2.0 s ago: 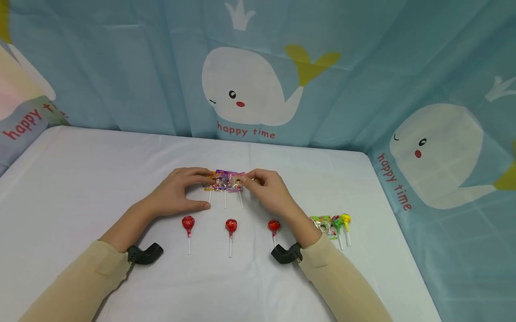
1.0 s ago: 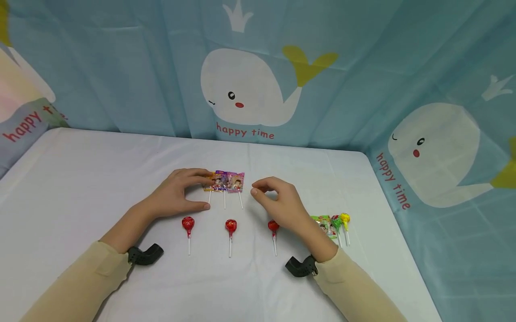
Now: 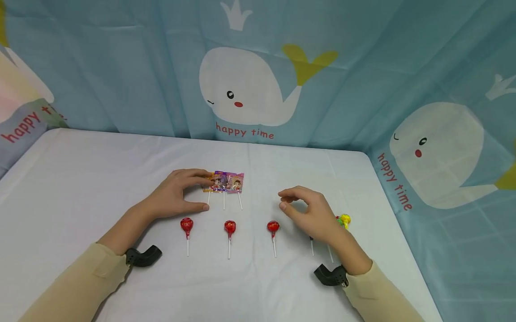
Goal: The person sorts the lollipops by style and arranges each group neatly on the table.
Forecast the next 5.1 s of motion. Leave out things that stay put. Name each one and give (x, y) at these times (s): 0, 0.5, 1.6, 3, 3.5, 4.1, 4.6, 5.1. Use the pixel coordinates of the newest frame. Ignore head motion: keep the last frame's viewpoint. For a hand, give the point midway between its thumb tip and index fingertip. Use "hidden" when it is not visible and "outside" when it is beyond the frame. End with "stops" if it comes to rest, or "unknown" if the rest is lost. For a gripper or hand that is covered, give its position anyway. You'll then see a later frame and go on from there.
flat lollipop in green cartoon wrapper: (323, 226) (323, 226) (323, 226) (325, 227) (324, 226) (324, 223) (322, 218) (319, 208)
right hand: (275, 202) (292, 210) (317, 225) (314, 230) (315, 228) (315, 225) (315, 221) (314, 213)

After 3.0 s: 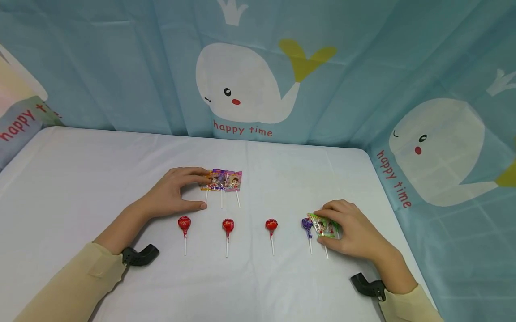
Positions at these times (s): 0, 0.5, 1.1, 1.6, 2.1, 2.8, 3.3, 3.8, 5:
flat lollipop in green cartoon wrapper: (325, 226) (324, 225) (324, 222) (321, 217) (318, 207) (315, 196) (307, 189) (295, 185) (267, 177)
right hand: (313, 228) (314, 226) (314, 224) (314, 219) (313, 211) (309, 200) (301, 193) (289, 189) (258, 179)

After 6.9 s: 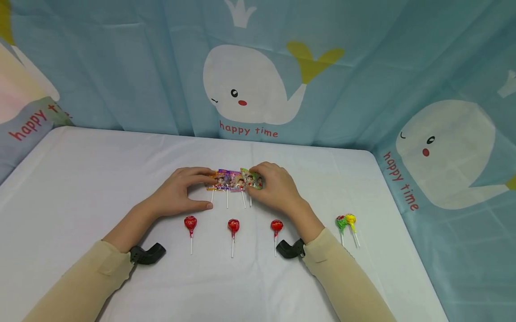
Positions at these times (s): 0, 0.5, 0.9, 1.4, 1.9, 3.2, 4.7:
left hand: (208, 196) (208, 196) (208, 196) (206, 193) (200, 201) (186, 238) (189, 228)
right hand: (243, 180) (242, 183) (242, 183) (242, 185) (244, 186) (223, 234) (224, 240)

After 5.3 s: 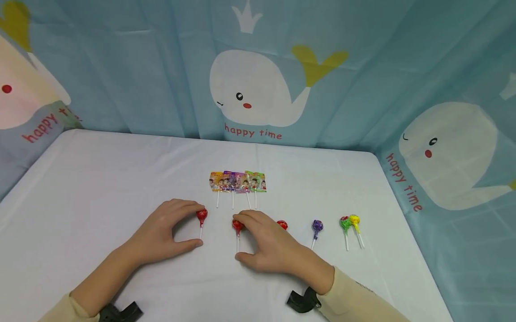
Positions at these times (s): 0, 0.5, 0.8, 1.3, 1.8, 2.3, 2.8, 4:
red round lollipop: (238, 228) (229, 216) (222, 215) (215, 216) stops
right hand: (229, 238) (220, 225) (214, 224) (205, 225) (203, 226) (203, 227) (203, 227) (240, 228)

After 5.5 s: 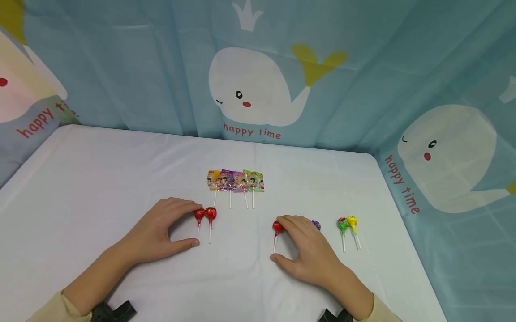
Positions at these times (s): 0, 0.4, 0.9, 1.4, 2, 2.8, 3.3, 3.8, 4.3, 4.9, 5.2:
red round lollipop: (277, 230) (277, 230) (275, 227) (268, 221) (254, 219) (232, 215) (224, 215) stops
right hand: (269, 240) (268, 240) (266, 237) (259, 232) (245, 229) (223, 225) (215, 225) stops

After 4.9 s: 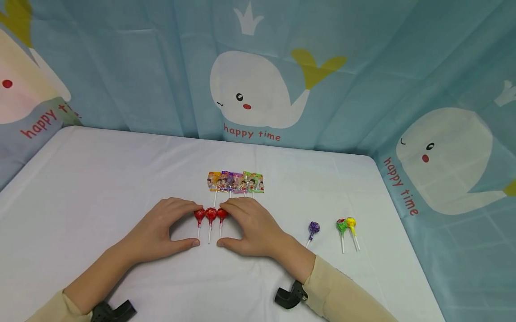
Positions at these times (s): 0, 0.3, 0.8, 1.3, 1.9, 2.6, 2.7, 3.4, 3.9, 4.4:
right hand: (213, 225) (213, 224) (217, 226) (222, 232) (244, 235) (271, 235) (274, 236) (296, 236) (302, 238) (302, 239)

